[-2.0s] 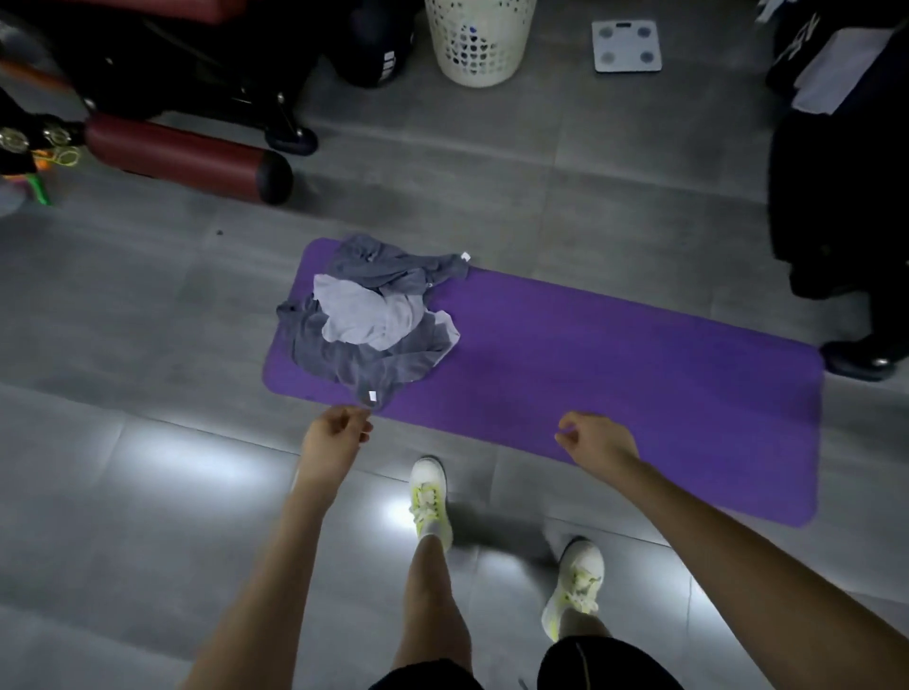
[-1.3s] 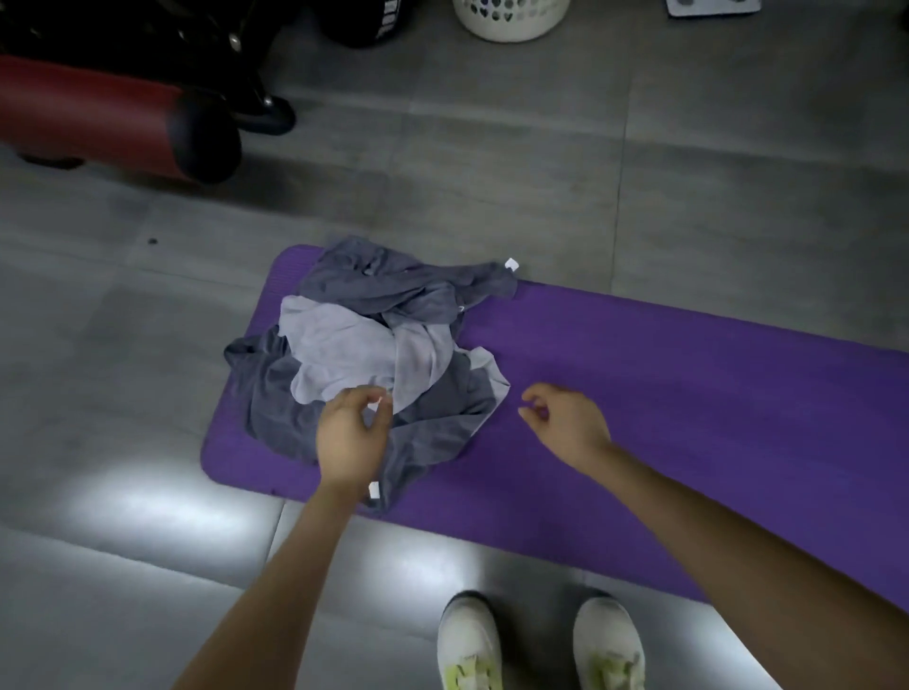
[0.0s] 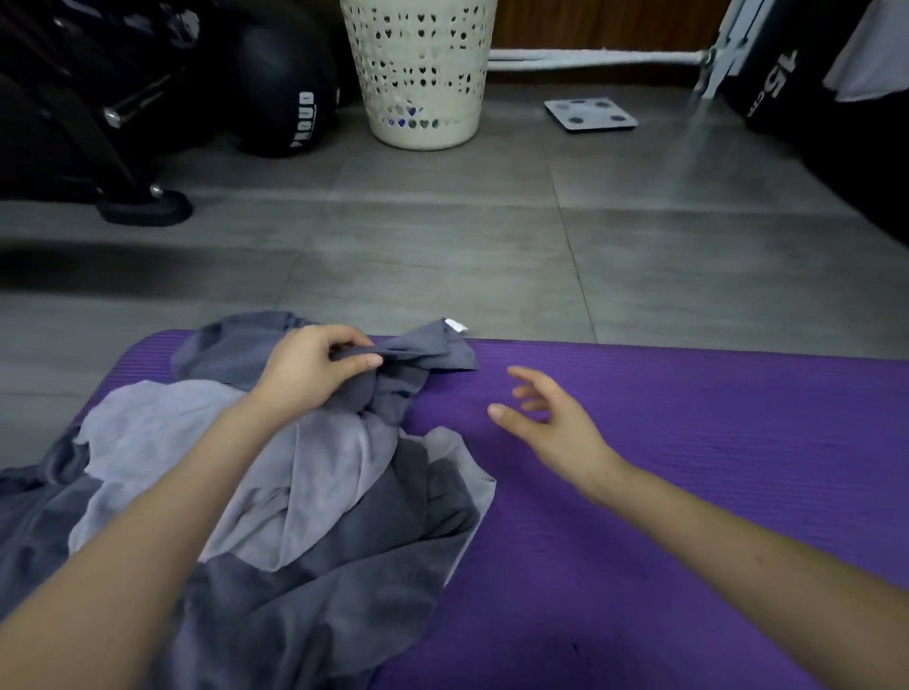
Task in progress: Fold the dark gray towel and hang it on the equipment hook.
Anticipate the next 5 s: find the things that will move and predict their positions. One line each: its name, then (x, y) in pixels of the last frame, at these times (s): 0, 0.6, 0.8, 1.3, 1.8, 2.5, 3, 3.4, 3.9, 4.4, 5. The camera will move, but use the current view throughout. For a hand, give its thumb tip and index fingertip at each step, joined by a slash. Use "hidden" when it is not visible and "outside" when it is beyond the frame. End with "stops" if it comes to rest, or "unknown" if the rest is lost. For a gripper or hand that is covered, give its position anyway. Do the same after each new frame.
dark gray towel with white logo: (355, 367) outside outside outside outside outside outside outside (822, 562) (822, 562) outside
left hand: (387, 355)/(373, 348) outside outside (849, 466)/(829, 465) (830, 566)/(752, 534) outside/(903, 518) outside outside (647, 392)/(645, 395) outside/(880, 469) outside
right hand: (488, 406)/(503, 369) outside outside outside (900, 558)/(908, 564) outside outside outside (858, 416)/(838, 397) outside outside

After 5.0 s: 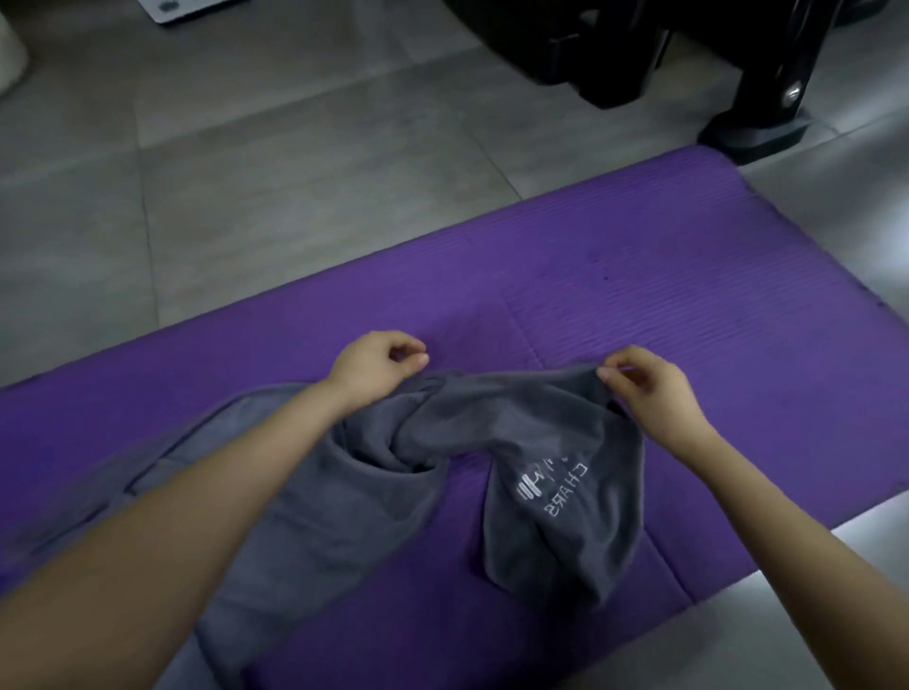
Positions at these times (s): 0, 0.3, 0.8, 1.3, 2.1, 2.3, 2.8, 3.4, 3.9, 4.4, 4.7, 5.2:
dark gray towel with white logo: (376, 477) (414, 449) (451, 405) (444, 328) (395, 383) (399, 384) (373, 395) (383, 392) (410, 422) (425, 443) (404, 437) (365, 452)
left hand: (425, 359)/(423, 353) (495, 366)/(493, 366) (509, 329)/(506, 321) (439, 220)/(419, 178) (439, 433)/(450, 410) (430, 418)/(434, 403) (428, 415)/(436, 397) (475, 445)/(457, 413) (500, 500)/(510, 504) (281, 558)/(297, 542) outside outside
right hand: (595, 372)/(600, 377) (634, 310)/(637, 315) (665, 284)/(671, 288) (603, 180)/(626, 135) (763, 378)/(772, 380) (709, 395)/(717, 378) (585, 388)/(589, 395) (538, 398)/(537, 383) (595, 454)/(604, 464) (446, 578)/(446, 549) (424, 602)/(414, 562) (428, 544)/(437, 548)

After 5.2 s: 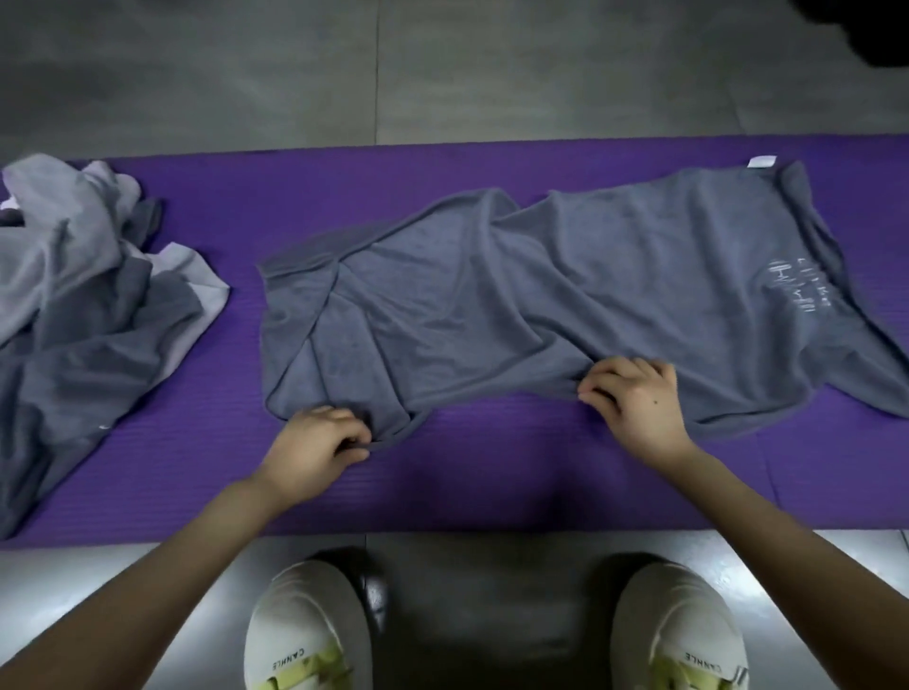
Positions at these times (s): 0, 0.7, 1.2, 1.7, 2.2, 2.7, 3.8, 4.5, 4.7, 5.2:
dark gray towel with white logo: (547, 299) (545, 331) (527, 341) (522, 308) (521, 290) (519, 316) (528, 356) (528, 323) (531, 325) (558, 315)
left hand: (364, 457)/(359, 453) (304, 284)/(299, 281) (300, 259)/(303, 262) (279, 176)/(263, 169) (322, 439)/(312, 431) (265, 477)/(287, 479) (618, 335)/(618, 335) (719, 288)/(710, 261) (746, 303)/(746, 275) (768, 298)/(754, 270)
right hand: (584, 385)/(583, 395) (529, 277)/(524, 270) (528, 223)/(535, 220) (532, 160)/(546, 138) (417, 440)/(422, 418) (407, 482)/(407, 484) (721, 443)/(715, 445) outside outside (897, 249)/(902, 263)

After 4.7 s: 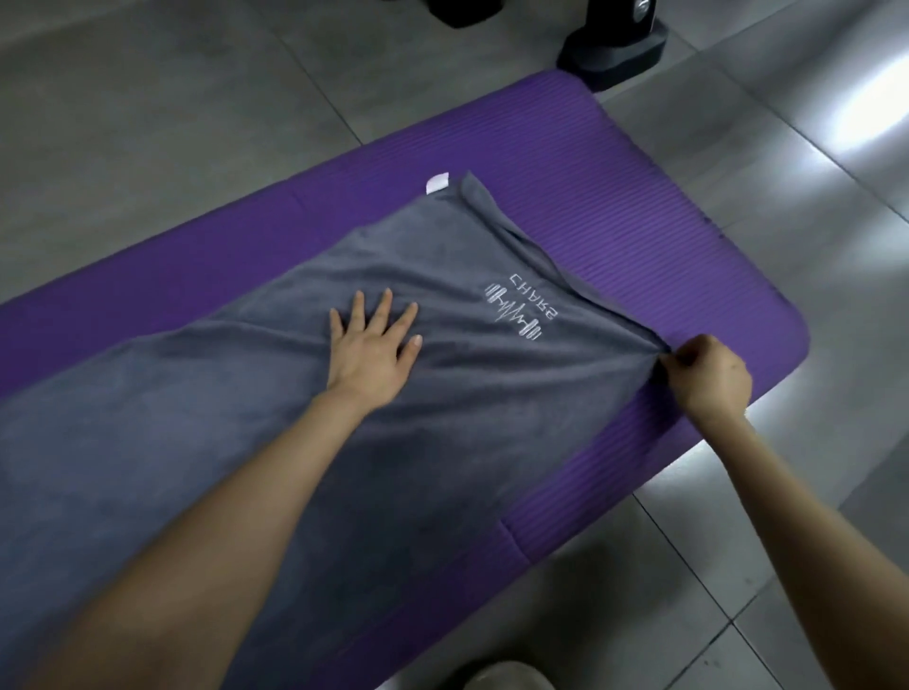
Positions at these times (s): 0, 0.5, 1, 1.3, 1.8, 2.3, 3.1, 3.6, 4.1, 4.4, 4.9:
dark gray towel with white logo: (227, 462) (248, 439) (240, 429) (231, 443) (211, 471) (144, 540) (198, 511) (129, 553) outside outside (6, 659)
left hand: (417, 335)/(413, 299) (435, 320)/(422, 288) (432, 321)/(422, 289) (431, 320)/(421, 289) (380, 359)/(393, 351) (277, 466)/(288, 471) (349, 488)/(332, 495) (153, 533)/(130, 552) outside outside outside
right hand: (668, 358)/(679, 368) (522, 217)/(541, 221) (519, 160)/(528, 164) (575, 198)/(591, 206) (634, 304)/(640, 308) (420, 431)/(395, 440) (285, 243)/(292, 235) (176, 184)/(171, 178) outside outside outside

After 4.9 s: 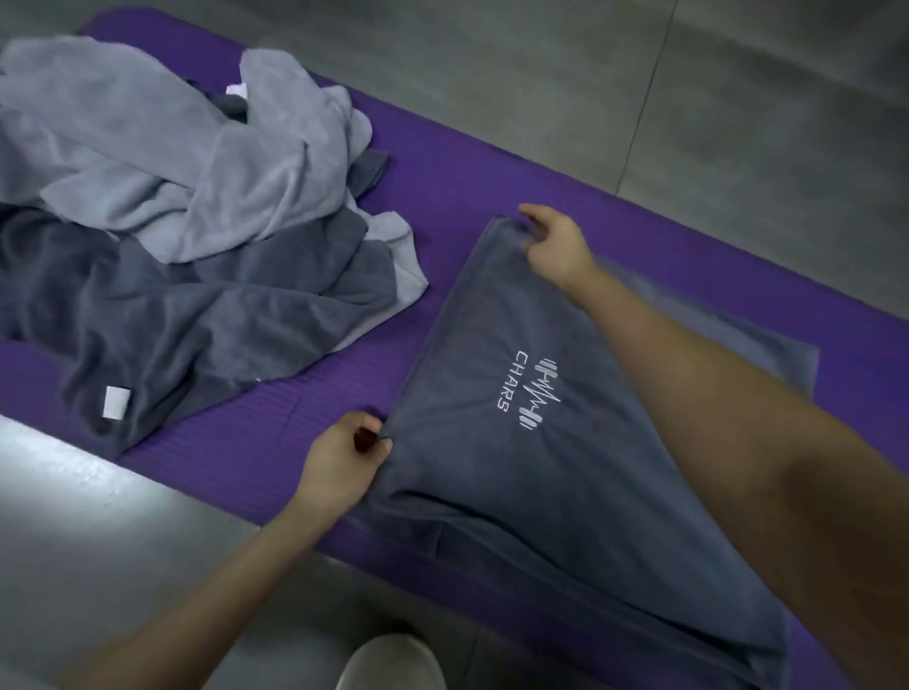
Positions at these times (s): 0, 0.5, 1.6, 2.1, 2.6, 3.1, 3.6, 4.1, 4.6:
dark gray towel with white logo: (589, 455) (599, 435) (633, 444) (620, 443) (618, 444) (585, 426) (579, 455) (551, 434) (541, 424)
left hand: (387, 438)/(382, 433) (362, 456)/(362, 415) (657, 545)/(666, 516) (646, 492)/(646, 461) (605, 376)/(595, 357) (496, 386)/(511, 392) (469, 441)/(482, 454) (481, 462)/(487, 469) (504, 474)/(494, 463)
right hand: (529, 247)/(522, 218) (709, 536)/(704, 525) outside (747, 567)/(747, 532) (794, 455)/(798, 440) (622, 479)/(648, 457) (543, 480)/(547, 461) (629, 328)/(614, 338) (608, 291)/(617, 300)

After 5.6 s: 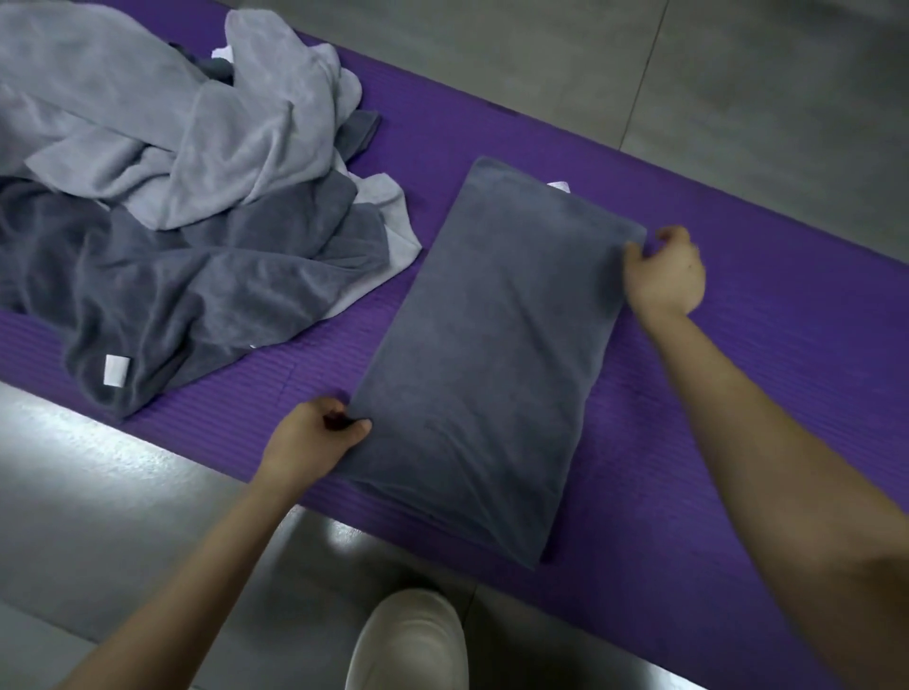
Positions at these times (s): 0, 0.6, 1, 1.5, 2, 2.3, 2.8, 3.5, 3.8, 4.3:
dark gray towel with white logo: (497, 356) (625, 394) (697, 443) (700, 439) (649, 475) (647, 446) (640, 428) (629, 430) (637, 432) (703, 455)
left hand: (370, 417)/(356, 427) (437, 398)/(433, 394) (594, 472)/(575, 459) (573, 533)/(569, 514) (472, 423)/(478, 416) (483, 335)/(495, 334) (505, 300)/(503, 290) (553, 399)/(554, 354) (604, 489)/(616, 436) (744, 447)/(732, 419)
right hand: (634, 244)/(657, 241) (785, 374)/(790, 383) (903, 525)/outside (827, 550)/(829, 499) (799, 563)/(800, 565) (836, 460)/(851, 450) (854, 426)/(846, 422) (711, 519)/(727, 459) (775, 518)/(760, 486) (857, 361)/(871, 344)

